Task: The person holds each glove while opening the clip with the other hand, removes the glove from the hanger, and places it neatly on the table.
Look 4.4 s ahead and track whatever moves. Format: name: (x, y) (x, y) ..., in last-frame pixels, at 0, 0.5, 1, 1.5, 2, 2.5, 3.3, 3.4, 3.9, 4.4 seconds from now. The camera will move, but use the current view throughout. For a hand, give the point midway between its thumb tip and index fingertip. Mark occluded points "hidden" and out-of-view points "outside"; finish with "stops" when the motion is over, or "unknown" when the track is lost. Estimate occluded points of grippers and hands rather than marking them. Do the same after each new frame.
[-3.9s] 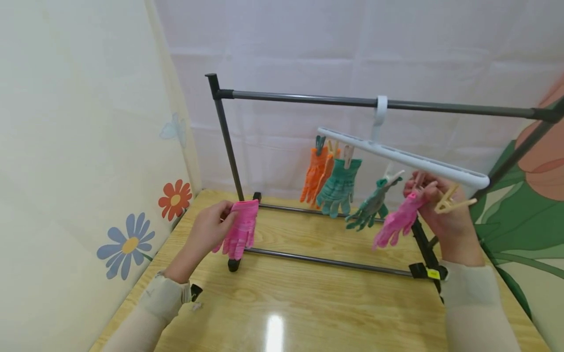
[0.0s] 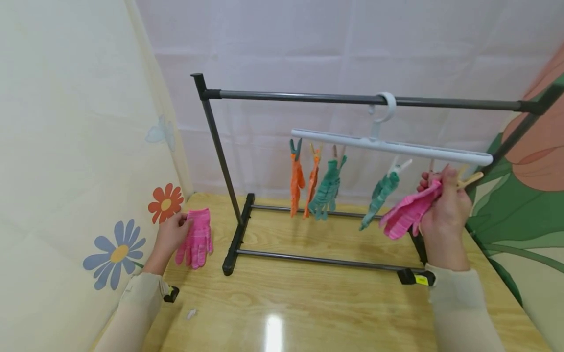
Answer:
pink knit glove: (196, 237) (198, 234) (198, 236) (196, 237) (193, 240) (189, 243) (177, 224) stops
pink knit glove: (409, 212) (410, 212) (410, 212) (411, 211) (412, 212) (413, 211) (409, 206) (405, 203) (399, 202) (397, 202)
left hand: (193, 221) (191, 222) (189, 222) (188, 222) (184, 225) (172, 231) (169, 225) (168, 220) (189, 209) (243, 208)
right hand: (453, 172) (452, 172) (451, 173) (451, 174) (451, 172) (452, 172) (450, 169) (448, 170) (446, 169) (441, 176)

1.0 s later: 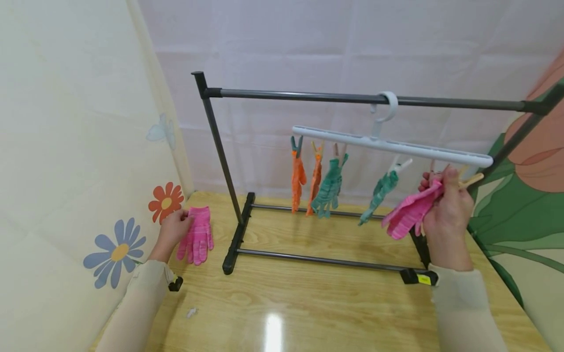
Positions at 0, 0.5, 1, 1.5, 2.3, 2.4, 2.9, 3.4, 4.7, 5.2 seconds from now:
pink knit glove: (197, 235) (197, 235) (193, 238) (188, 241) (176, 224) stops
pink knit glove: (411, 212) (412, 212) (413, 212) (414, 212) (410, 206) (406, 203) (400, 202) (399, 202) (389, 204) (394, 221)
left hand: (194, 218) (193, 218) (189, 220) (178, 226) (175, 220) (174, 216) (193, 205) (244, 206) (367, 228) (383, 226)
right hand: (454, 174) (454, 174) (454, 173) (455, 173) (453, 170) (451, 171) (449, 169) (444, 177) (431, 164) (424, 176)

